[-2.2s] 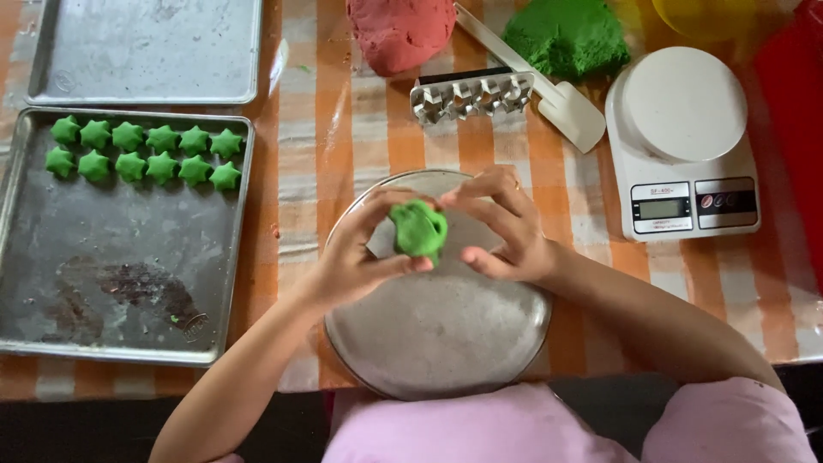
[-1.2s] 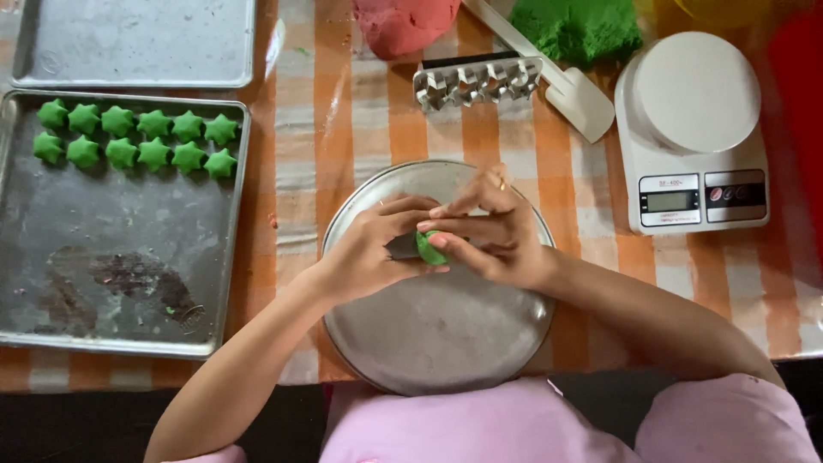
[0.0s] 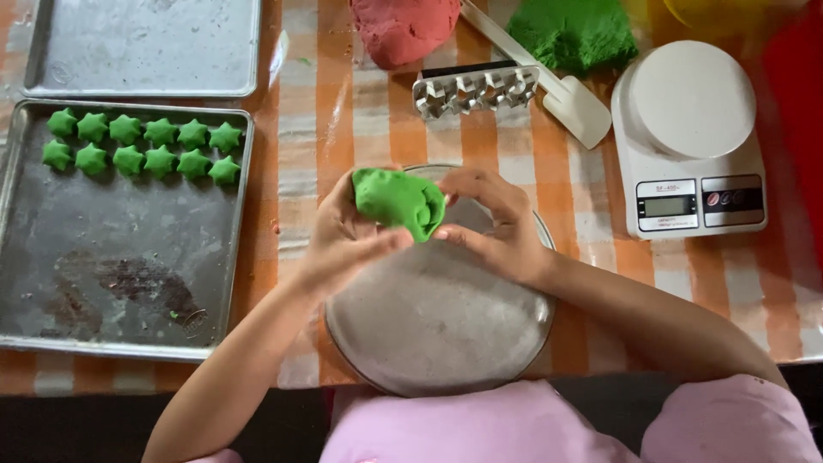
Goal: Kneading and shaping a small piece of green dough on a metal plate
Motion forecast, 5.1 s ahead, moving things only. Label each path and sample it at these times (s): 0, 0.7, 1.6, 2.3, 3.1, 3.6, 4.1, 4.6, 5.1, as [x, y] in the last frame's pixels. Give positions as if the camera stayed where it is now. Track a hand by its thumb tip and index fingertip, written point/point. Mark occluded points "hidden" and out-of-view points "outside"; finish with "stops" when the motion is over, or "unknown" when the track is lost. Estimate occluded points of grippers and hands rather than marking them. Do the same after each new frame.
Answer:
small piece of green dough: [400, 203] [409, 226] [425, 224] [408, 227] [424, 231] [435, 229] [430, 232] [413, 223] [424, 226]
left hand: [410, 244]/[391, 168] [444, 253]/[428, 198] [430, 222]/[435, 223] [427, 256]/[412, 190] [436, 230]/[435, 217] [436, 243]/[439, 233] [398, 203]/[384, 185] [428, 240]/[399, 227] [425, 224]/[426, 223]
right hand: [425, 233]/[432, 187] [435, 231]/[434, 211] [470, 168]/[443, 171] [428, 234]/[458, 230] [481, 229]/[465, 212] [457, 244]/[451, 209] [425, 272]/[444, 220] [435, 247]/[438, 209] [431, 233]/[433, 218]

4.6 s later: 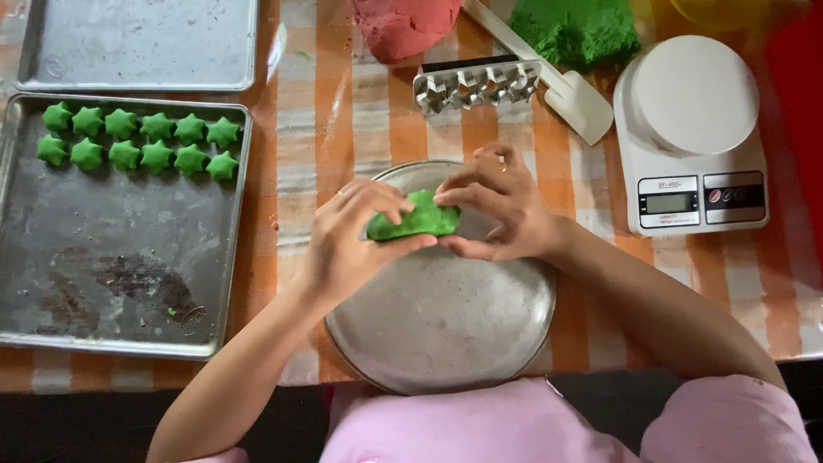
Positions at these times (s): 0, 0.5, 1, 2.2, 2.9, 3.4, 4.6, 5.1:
small piece of green dough: [413, 219] [424, 221] [425, 220] [430, 228] [434, 246] [434, 246] [417, 208] [412, 211]
left hand: [428, 235]/[399, 223] [426, 219]/[426, 218] [432, 241]/[429, 199] [429, 259]/[421, 204] [443, 260]/[449, 215] [436, 260]/[445, 219] [412, 224]/[403, 170] [433, 238]/[407, 172]
right hand: [435, 242]/[438, 205] [431, 228]/[433, 213] [497, 148]/[464, 157] [470, 254]/[461, 205] [448, 258]/[440, 213] [445, 256]/[440, 218] [436, 244]/[450, 165] [440, 228]/[446, 187]

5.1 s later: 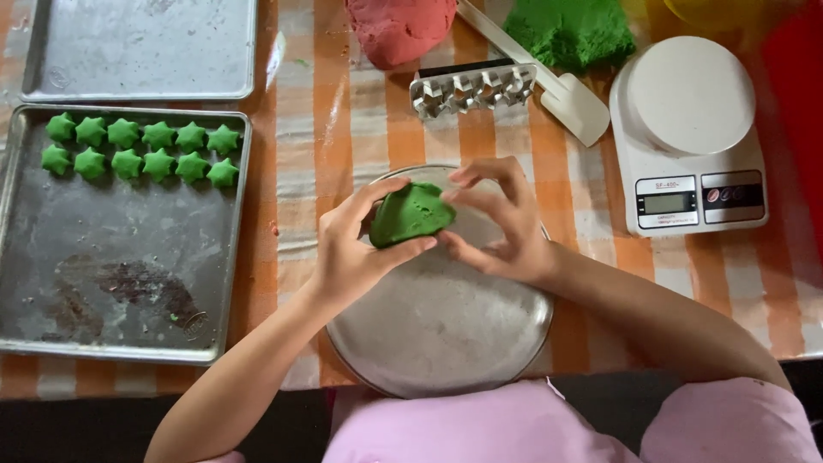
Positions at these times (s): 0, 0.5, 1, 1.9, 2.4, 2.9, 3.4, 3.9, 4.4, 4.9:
small piece of green dough: [410, 215] [410, 216] [427, 235] hidden hidden [439, 285] [468, 309] [446, 204] [447, 232] [473, 216]
round metal plate: [438, 280] [438, 280] [438, 280] [438, 280] [438, 280] [438, 280] [439, 289] [434, 232] stops
left hand: [431, 241]/[405, 176] [429, 241]/[409, 186] [441, 263]/[422, 213] [435, 257]/[413, 185] [410, 246]/[421, 187] [432, 342]/[420, 199] [440, 328]/[414, 187] [412, 305]/[379, 170] [415, 300]/[377, 171] [413, 298]/[376, 168]
right hand: [438, 231]/[444, 191] [436, 231]/[436, 219] [434, 259]/[428, 179] [384, 343]/[342, 305] [352, 322]/[332, 249] [398, 245]/[376, 194] [463, 346]/[447, 301] [425, 229]/[433, 181] [384, 188]/[388, 188] [433, 237]/[449, 171]

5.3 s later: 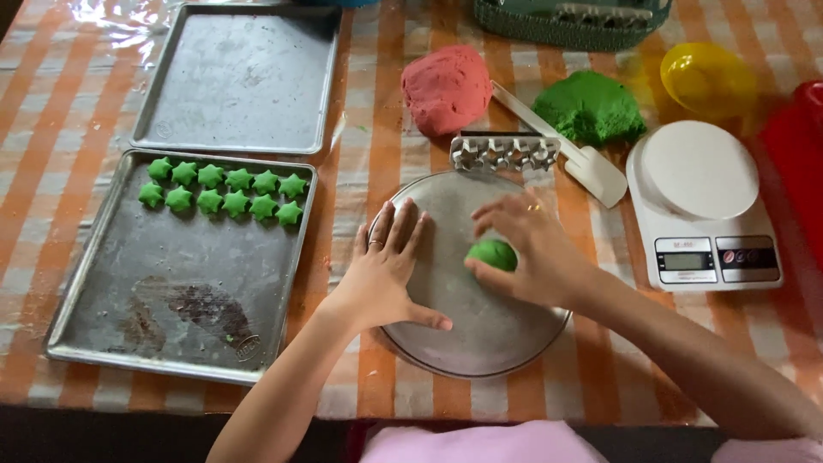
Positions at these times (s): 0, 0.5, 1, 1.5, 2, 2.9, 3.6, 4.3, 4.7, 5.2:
small piece of green dough: [491, 258] [484, 253] [476, 247] [469, 242] [465, 249] [465, 264] [464, 255] [460, 245] [466, 264] [472, 290]
left hand: [453, 337]/[422, 217] [452, 334]/[422, 218] [447, 337]/[419, 220] [449, 337]/[419, 219] [450, 335]/[421, 219] [448, 337]/[420, 219] [450, 340]/[424, 218] [444, 340]/[415, 219] [440, 343]/[411, 218] [434, 339]/[413, 216]
right hand: [469, 269]/[478, 240] [425, 263]/[429, 250] [447, 244]/[442, 241] [452, 228]/[450, 219] [432, 257]/[442, 255] [446, 253]/[446, 252] [430, 244]/[441, 245] [426, 248]/[420, 222] [484, 301]/[472, 287] [461, 314]/[441, 303]

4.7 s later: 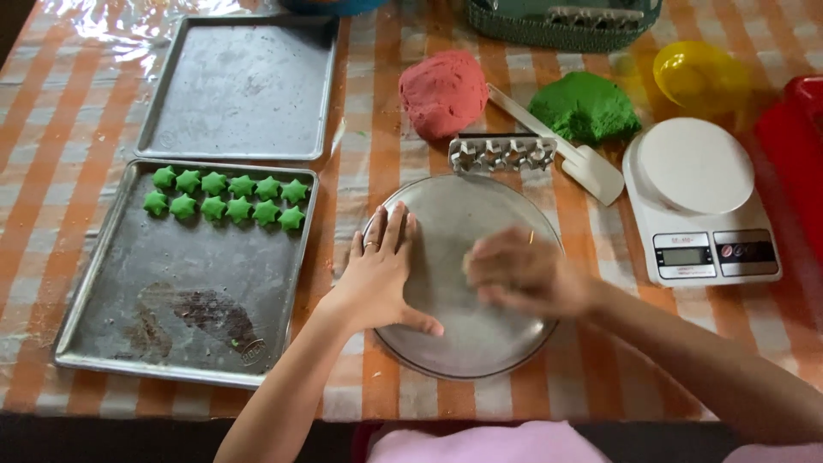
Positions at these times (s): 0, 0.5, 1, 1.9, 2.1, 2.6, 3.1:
small piece of green dough: [465, 263] [472, 289] [480, 274] [491, 252] [449, 257] [480, 245] [485, 259]
right hand: [485, 300]/[472, 286] [461, 314]/[442, 303] [411, 318]/[408, 275] [466, 246]/[467, 231] [412, 263]/[409, 240] [460, 215]/[450, 219] [474, 259]/[468, 234]

